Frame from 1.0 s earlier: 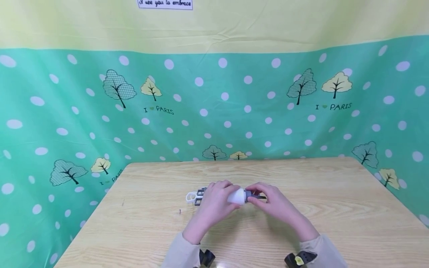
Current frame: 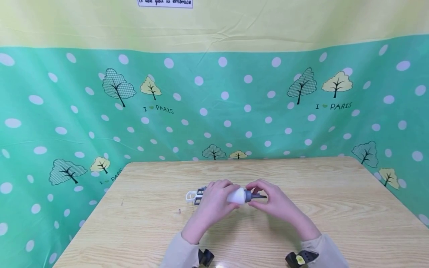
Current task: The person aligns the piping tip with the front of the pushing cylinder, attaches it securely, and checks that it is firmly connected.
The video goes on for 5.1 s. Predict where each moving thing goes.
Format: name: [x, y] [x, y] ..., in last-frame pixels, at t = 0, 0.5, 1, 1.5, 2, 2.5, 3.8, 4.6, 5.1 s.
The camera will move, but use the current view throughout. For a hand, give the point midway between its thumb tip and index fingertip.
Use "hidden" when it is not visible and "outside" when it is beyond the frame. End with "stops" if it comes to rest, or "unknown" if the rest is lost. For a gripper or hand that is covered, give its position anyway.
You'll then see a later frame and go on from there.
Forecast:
white piping syringe cylinder with plunger: [226, 195] [226, 195] [227, 195] [227, 195] [227, 195] [228, 196] [227, 196] [225, 200] [227, 210]
grey piping tip with screw collar: [255, 196] [254, 196] [254, 197] [256, 197] [255, 197] [255, 197] [255, 197] [255, 198] [256, 208]
left hand: [238, 199] [239, 199] [239, 199] [239, 199] [240, 199] [240, 200] [239, 200] [240, 203] [240, 213]
right hand: [245, 198] [245, 194] [247, 193] [245, 200] [245, 196] [245, 195] [244, 199] [246, 200] [247, 211]

